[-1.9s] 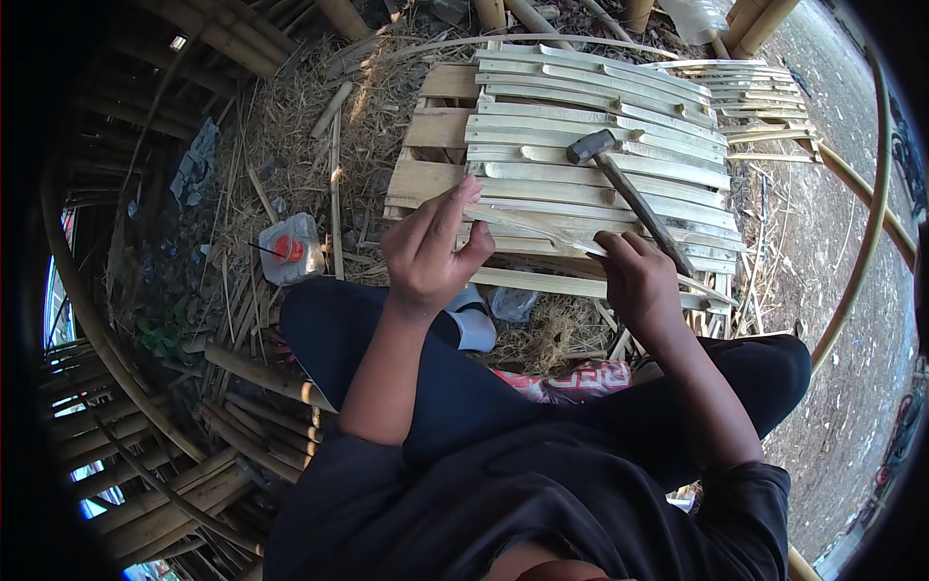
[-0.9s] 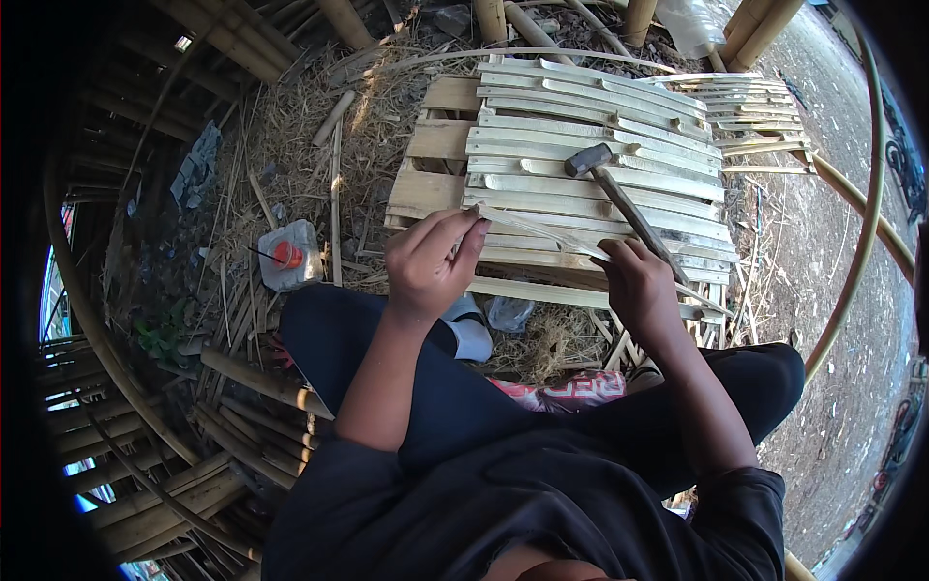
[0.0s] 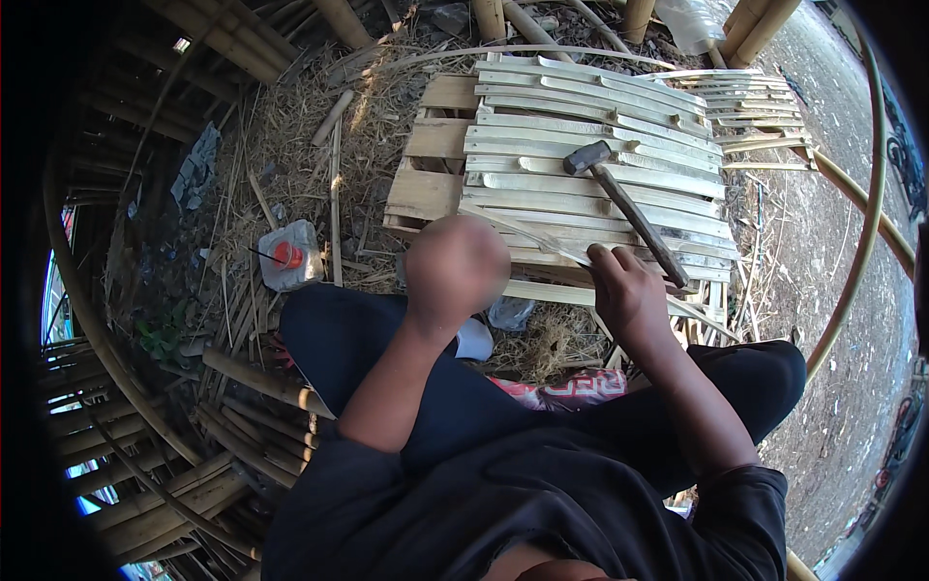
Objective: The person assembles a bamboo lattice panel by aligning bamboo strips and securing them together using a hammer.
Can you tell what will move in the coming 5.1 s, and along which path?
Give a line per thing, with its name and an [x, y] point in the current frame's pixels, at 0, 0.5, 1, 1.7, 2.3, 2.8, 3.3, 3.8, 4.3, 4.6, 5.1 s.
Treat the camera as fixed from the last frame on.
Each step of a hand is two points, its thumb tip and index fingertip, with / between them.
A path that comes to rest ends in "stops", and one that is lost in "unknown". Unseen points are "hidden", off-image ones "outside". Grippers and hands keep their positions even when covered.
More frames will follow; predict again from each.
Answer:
long flat bamboo strip: [586, 260] [574, 252] [586, 244] [584, 258] [576, 265] [558, 274] [533, 259] [534, 223] [517, 213] [546, 205] [573, 209]
hammer with wooden handle: [620, 200] [620, 200] [620, 200] [620, 200] [620, 200] [620, 200] [620, 200] [617, 189] [639, 195] [593, 315] [641, 295]
left hand: [481, 229]/[476, 236] [467, 213]/[462, 221] [479, 212]/[467, 201] [494, 230]/[472, 178] [451, 216]/[459, 177] [458, 215]/[456, 175] [530, 251]/[551, 240] [553, 177]/[565, 192] [524, 167]/[544, 175] [557, 196]/[568, 197] [591, 226]/[601, 207]
right hand: [595, 268]/[593, 258] [585, 264]/[585, 256] [592, 256]/[601, 256] [586, 268]/[600, 269] [574, 274]/[588, 276] [558, 286]/[574, 286] [585, 256]/[599, 245] [637, 232]/[652, 236] [672, 239]/[685, 246] [667, 286]/[676, 282] [704, 279]/[713, 267]

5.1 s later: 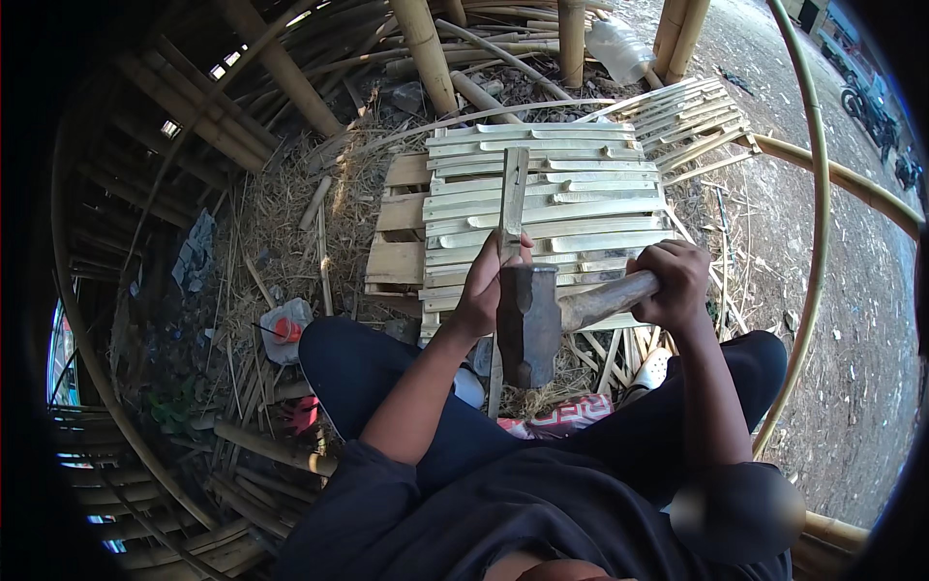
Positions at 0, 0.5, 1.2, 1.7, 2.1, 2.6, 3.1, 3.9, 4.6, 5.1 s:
long flat bamboo strip: [508, 250] [516, 258] [517, 265] [511, 262] [497, 254] [518, 256] [511, 254] [510, 269] [515, 282] [559, 282]
hammer with wooden handle: [581, 309] [563, 334] [545, 289] [529, 287] [621, 177] [577, 204] [605, 191] [588, 208] [576, 226] [604, 220]
left hand: [524, 260]/[533, 243] [521, 264]/[531, 250] [527, 269]/[537, 257] [517, 262]/[527, 248] [507, 238]/[512, 230] [526, 237]/[520, 238] [522, 232]/[514, 238] [518, 260]/[516, 251] [524, 283]/[522, 271] [565, 293]/[564, 273]
right hand: [637, 282]/[643, 269] [635, 298]/[643, 281] [620, 292]/[633, 283] [604, 304]/[616, 297] [635, 258]/[645, 270] [617, 270]/[643, 274] [628, 270]/[650, 283] [601, 246]/[625, 258] [596, 252]/[609, 250] [599, 229]/[592, 226]

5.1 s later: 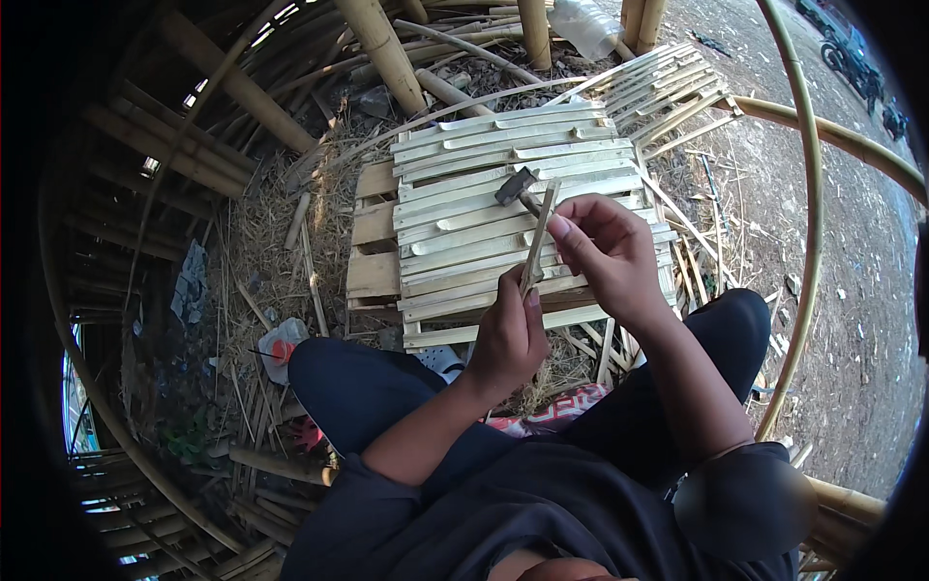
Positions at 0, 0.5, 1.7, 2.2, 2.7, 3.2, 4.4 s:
long flat bamboo strip: [525, 283] [535, 280] [547, 275] [551, 277] [564, 278] [562, 275] [560, 284]
left hand: [533, 294]/[529, 273] [542, 293]/[536, 267] [548, 292]/[546, 283] [555, 294]/[551, 266] [565, 295]/[563, 273] [565, 297]/[563, 271] [559, 313]/[560, 287]
right hand: [553, 226]/[549, 222] [568, 223]/[563, 224] [569, 240]/[580, 232] [589, 228]/[603, 185] [603, 238]/[615, 190] [608, 235]/[623, 226] [606, 245]/[618, 214]

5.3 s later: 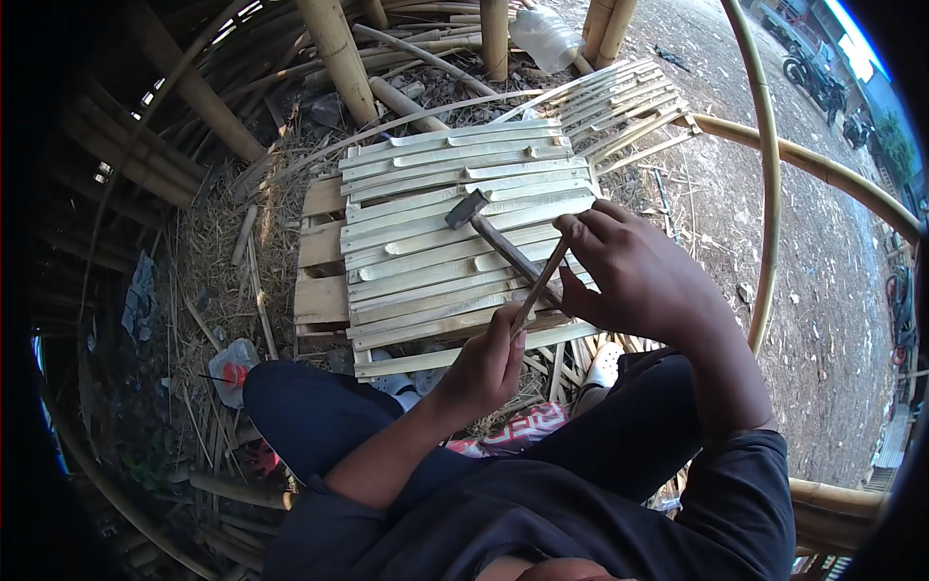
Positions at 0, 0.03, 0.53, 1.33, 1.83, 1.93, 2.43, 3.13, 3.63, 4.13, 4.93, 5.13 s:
long flat bamboo strip: [524, 312] [524, 312] [511, 315] [477, 298] [390, 309] [353, 307] [369, 318] [535, 163] [547, 208] [490, 230] [532, 281] [533, 283]
left hand: [520, 338]/[520, 314] [521, 337]/[521, 314] [511, 336]/[509, 310] [486, 313]/[486, 296] [389, 282]/[398, 259] [339, 274]/[348, 251] [277, 317]/[281, 299] [349, 296]/[341, 275] [363, 297]/[356, 269] [372, 278]/[346, 252] [378, 288]/[357, 275] [371, 286]/[354, 297]
right hand: [570, 279]/[563, 226] [570, 279]/[564, 226] [558, 283]/[547, 211] [550, 257]/[547, 205] [572, 275]/[590, 268] [564, 291]/[580, 279] [510, 340]/[507, 326] [604, 251]/[633, 268] [600, 285]/[624, 290] [599, 276]/[622, 283] [624, 286]/[646, 281] [623, 292]/[650, 283]

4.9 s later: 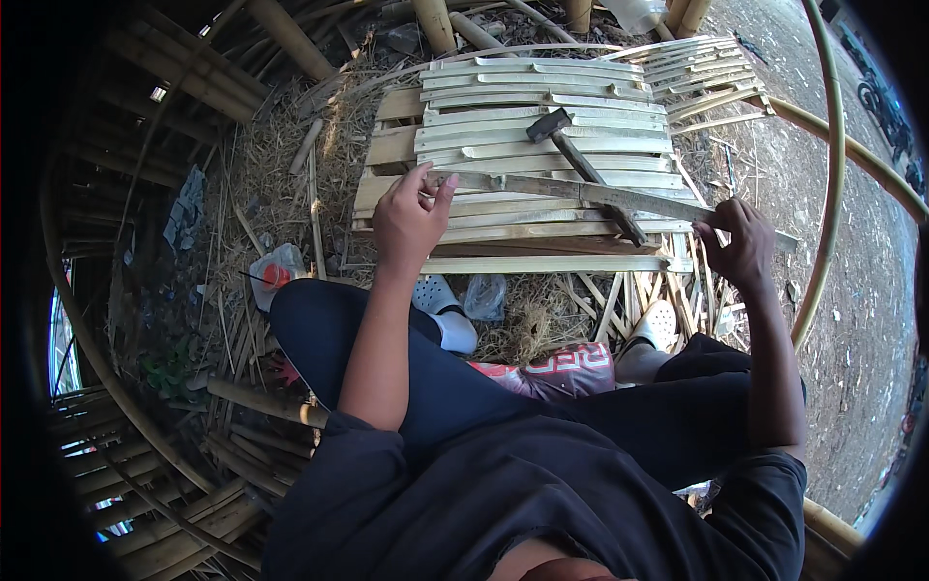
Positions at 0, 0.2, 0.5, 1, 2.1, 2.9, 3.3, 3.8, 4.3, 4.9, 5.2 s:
long flat bamboo strip: [610, 195] [610, 196] [616, 200] [619, 198] [603, 220] [621, 231] [620, 231] [619, 226] [583, 240] [574, 252] [572, 251]
left hand: [452, 180]/[431, 167] [445, 176]/[424, 188] [451, 184]/[430, 197] [451, 183]/[435, 189] [460, 223]/[412, 225] [472, 219]/[442, 237] [463, 213]/[436, 235] [464, 218]/[436, 235] [436, 255]/[419, 255] [426, 259]/[416, 263] [430, 252]/[416, 261]
right hand: [695, 223]/[717, 222] [694, 227]/[721, 224] [698, 227]/[730, 224] [704, 224]/[736, 225] [707, 235]/[740, 237] [732, 231]/[747, 239] [740, 229]/[748, 241] [739, 226]/[748, 237] [682, 249]/[685, 238] [632, 247]/[647, 228] [610, 222]/[630, 219]

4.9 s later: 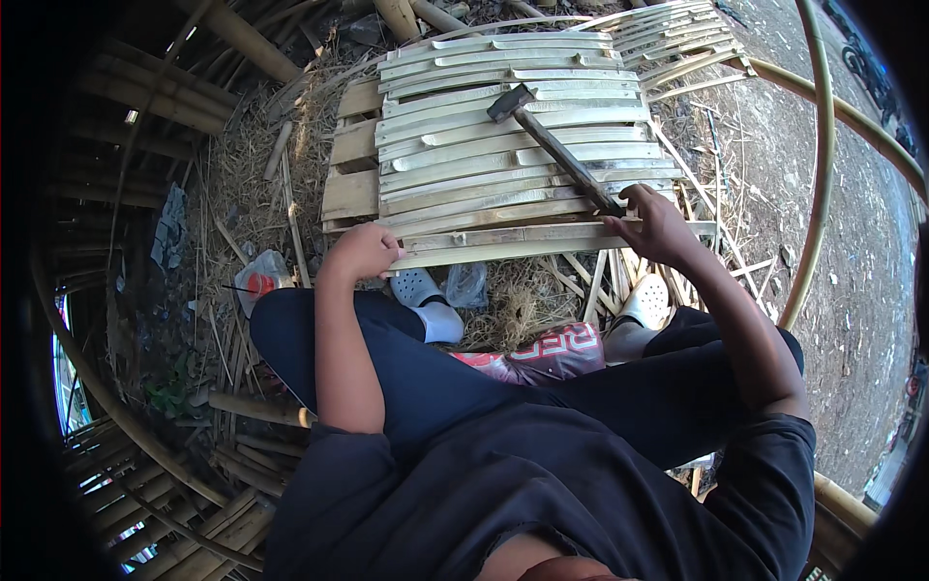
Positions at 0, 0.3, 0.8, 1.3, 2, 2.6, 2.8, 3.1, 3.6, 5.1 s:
hammer with wooden handle: [555, 150] [554, 149] [554, 122] [745, 143] [720, 210] [713, 207] [711, 209] [706, 205] [711, 204] [749, 192]
left hand: [399, 254]/[389, 259] [401, 247]/[389, 256] [405, 219]/[373, 223] [377, 199]/[391, 210] [374, 186]/[383, 221] [381, 224]/[369, 237] [386, 233]/[377, 240] [412, 243]/[407, 248] [400, 229]/[382, 247] [407, 239]/[387, 254]
right hand: [610, 223]/[625, 202] [585, 199]/[607, 194] [569, 159]/[592, 170] [714, 144]/[713, 154] [696, 208]/[696, 215] [692, 207]/[694, 212] [692, 208]/[690, 211] [687, 209]/[684, 211] [690, 205]/[687, 207] [731, 191]/[723, 196]

